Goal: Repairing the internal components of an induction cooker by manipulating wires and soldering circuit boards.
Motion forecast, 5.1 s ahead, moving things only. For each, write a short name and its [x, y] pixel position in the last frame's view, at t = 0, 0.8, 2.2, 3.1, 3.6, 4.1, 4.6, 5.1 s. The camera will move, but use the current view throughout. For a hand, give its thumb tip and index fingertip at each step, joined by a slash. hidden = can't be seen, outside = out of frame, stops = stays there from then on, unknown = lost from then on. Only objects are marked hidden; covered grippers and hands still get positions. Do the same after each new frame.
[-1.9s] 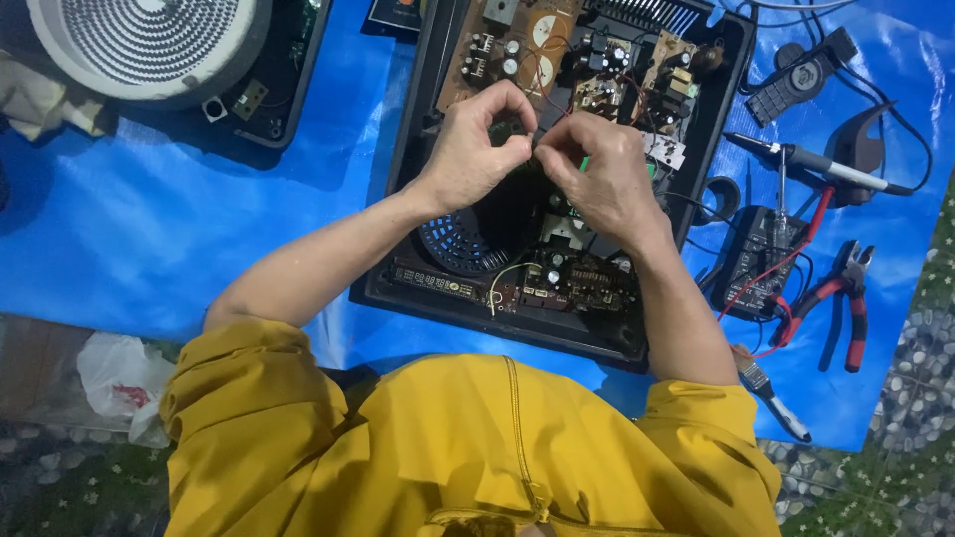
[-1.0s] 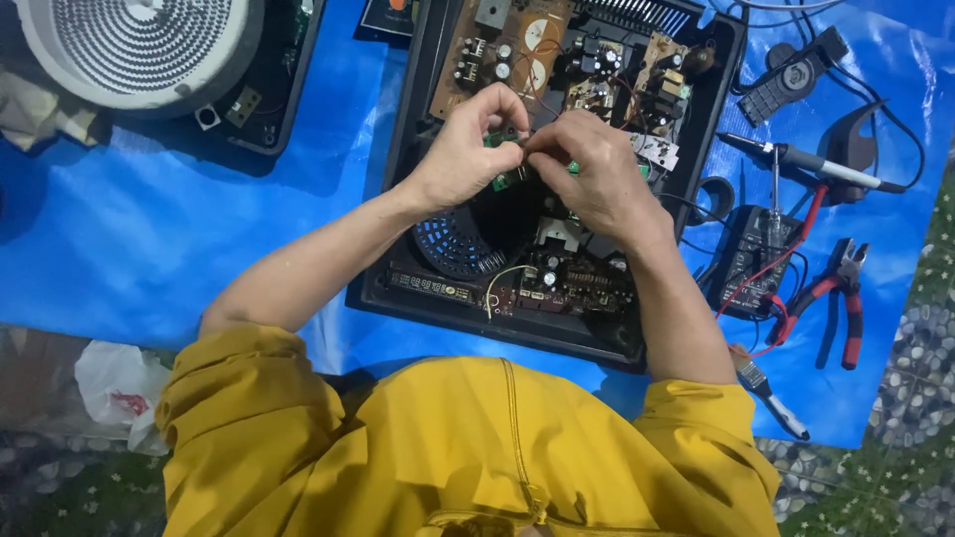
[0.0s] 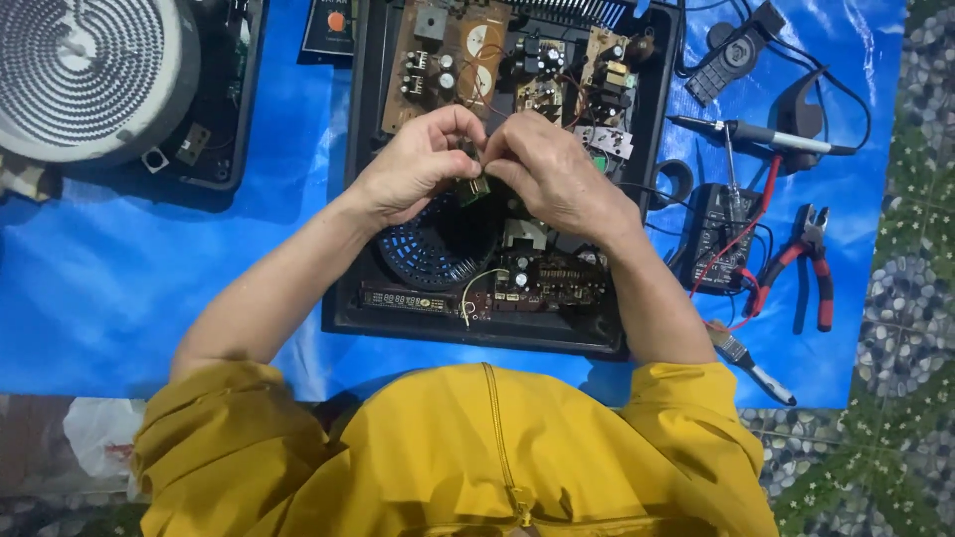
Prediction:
small green circuit board: [472, 189] [472, 176] [473, 179] [473, 183] [463, 147] [459, 144] [454, 157] [469, 186]
left hand: [479, 175]/[485, 143] [483, 163]/[487, 172] [487, 170]/[483, 169] [487, 172]/[484, 172] [482, 153]/[479, 143] [474, 138]/[471, 130] [473, 159]/[473, 147] [445, 177]/[441, 149]
right hand: [488, 166]/[495, 164] [494, 160]/[491, 163] [485, 171]/[499, 167] [487, 164]/[495, 170] [512, 162]/[512, 162] [514, 160]/[513, 165] [520, 161]/[518, 160] [513, 173]/[507, 167]

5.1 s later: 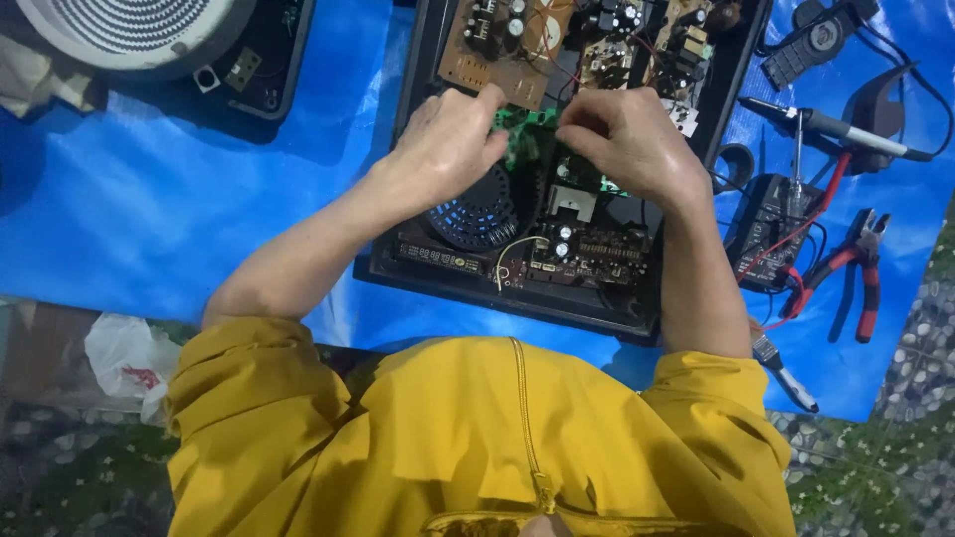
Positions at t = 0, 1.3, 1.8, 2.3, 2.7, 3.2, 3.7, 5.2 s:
small green circuit board: [521, 146] [506, 166] [506, 166] [506, 166] [506, 166] [526, 170] [519, 177] hidden
thin black wire: hidden hidden [631, 92] [637, 87] [663, 46] [669, 54] [674, 40] [548, 111]
left hand: [494, 134]/[492, 104] [498, 113]/[503, 104] [541, 81]/[545, 71] [540, 75]/[538, 59] [533, 84]/[532, 80] [535, 146]/[543, 128] [522, 133]/[519, 128] [526, 131]/[523, 135]
right hand: [568, 137]/[563, 130] [616, 90]/[609, 74] [653, 92]/[671, 88] [657, 74]/[662, 81] [679, 30]/[681, 31] [706, 17]/[699, 21] [665, 63]/[668, 45] [565, 132]/[561, 126]

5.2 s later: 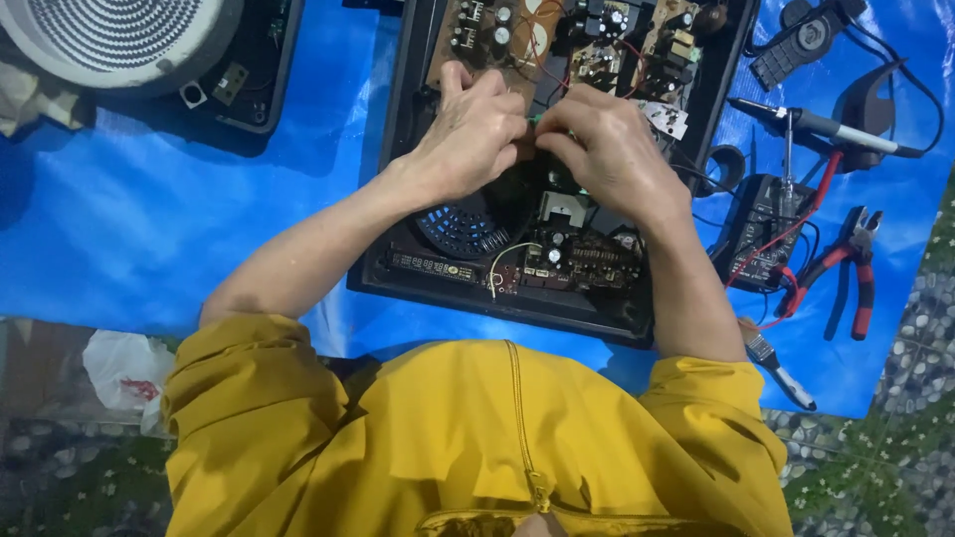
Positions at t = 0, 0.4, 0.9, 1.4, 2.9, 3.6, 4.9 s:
thin black wire: [534, 119] [589, 98] [666, 68] [634, 95] hidden [703, 26] [668, 8]
left hand: [515, 139]/[511, 143] [514, 146]/[516, 146] [529, 138]/[521, 132] [520, 147]/[512, 145] [501, 112]/[522, 99] [499, 174]/[520, 157] [577, 26]/[576, 17]
right hand: [552, 140]/[547, 134] [551, 139]/[552, 136] [690, 84]/[695, 51] [661, 105]/[662, 87] [781, 16]/outside [756, 1]/outside [684, 12]/[681, 2]

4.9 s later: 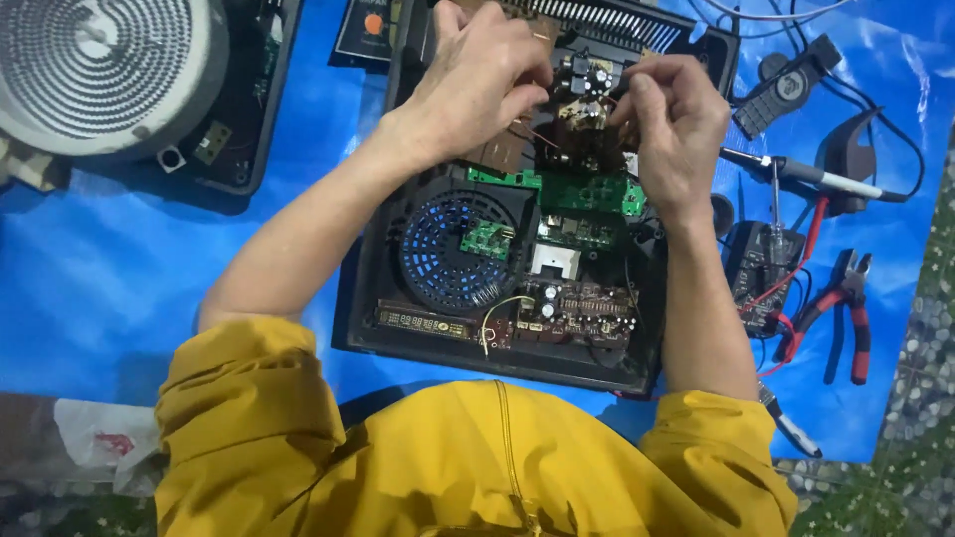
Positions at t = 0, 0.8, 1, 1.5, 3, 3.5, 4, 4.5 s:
thin black wire: [621, 78] [630, 72] [634, 67] [651, 76] hidden hidden hidden hidden
left hand: [539, 93]/[537, 86] [521, 99]/[512, 92] [523, 105]/[512, 101] [518, 98]/[515, 101] [541, 109]/[526, 104] [535, 117]/[537, 112] [549, 113]/[546, 112] [551, 114]/[541, 123]
right hand: [635, 81]/[632, 72] [644, 77]/[644, 64] [654, 71]/[651, 59] [677, 67]/[670, 64] [567, 158]/[578, 167] [564, 149]/[573, 156] [562, 148]/[568, 147] [565, 142]/[565, 128]

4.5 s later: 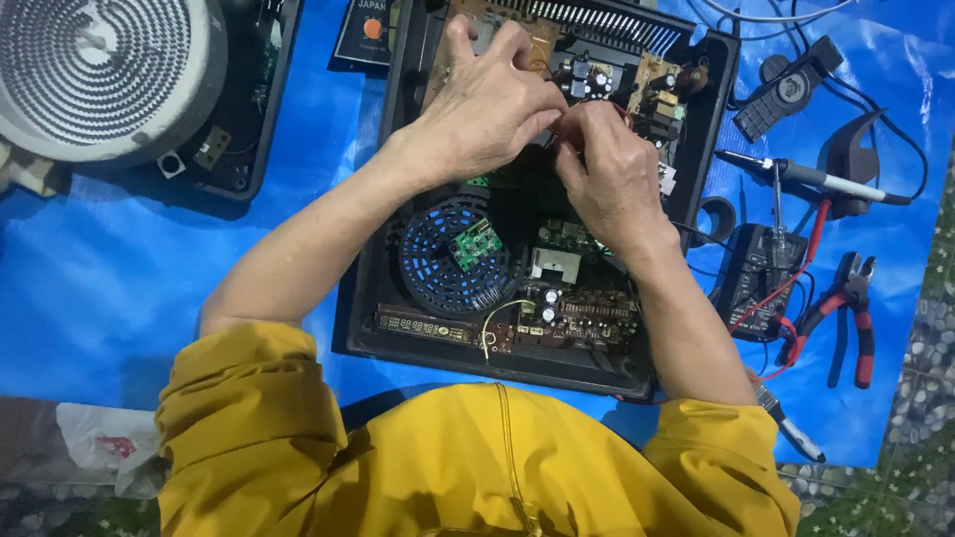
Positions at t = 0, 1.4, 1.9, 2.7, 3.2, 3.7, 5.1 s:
left hand: [554, 113]/[544, 122] [452, 188]/[438, 143] [413, 186]/[426, 160] [436, 186]/[436, 161] [451, 244]/[442, 210] [458, 242]/[484, 225] [470, 192]/[464, 170]
right hand: [569, 142]/[569, 127] [668, 66]/[673, 59] [640, 67]/[640, 64] [677, 57]/[674, 52] [686, 50]/[692, 47] [689, 47]/[690, 50] [681, 58]/[676, 54]

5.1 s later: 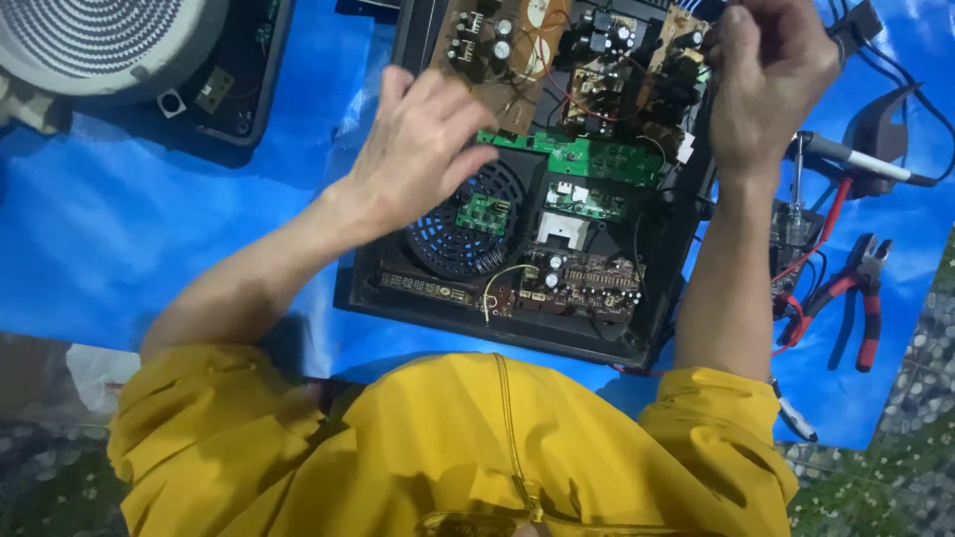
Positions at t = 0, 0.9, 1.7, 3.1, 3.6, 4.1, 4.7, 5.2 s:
thin black wire: [707, 37] [638, 46] [648, 30] [652, 46] [643, 24] [629, 34] hidden hidden
left hand: [492, 151]/[488, 126] [510, 123]/[505, 103] [646, 23]/outside [633, 8]/[637, 7] outside [568, 23]/[571, 16] [553, 29]/[566, 35] [552, 25]/[567, 25]
right hand: [735, 10]/[730, 5] [655, 44]/[650, 41] [631, 52]/[641, 38] [671, 59]/[678, 36] [656, 31]/[663, 29] [651, 44]/[653, 46] [615, 76]/[623, 76] [647, 44]/[645, 46]

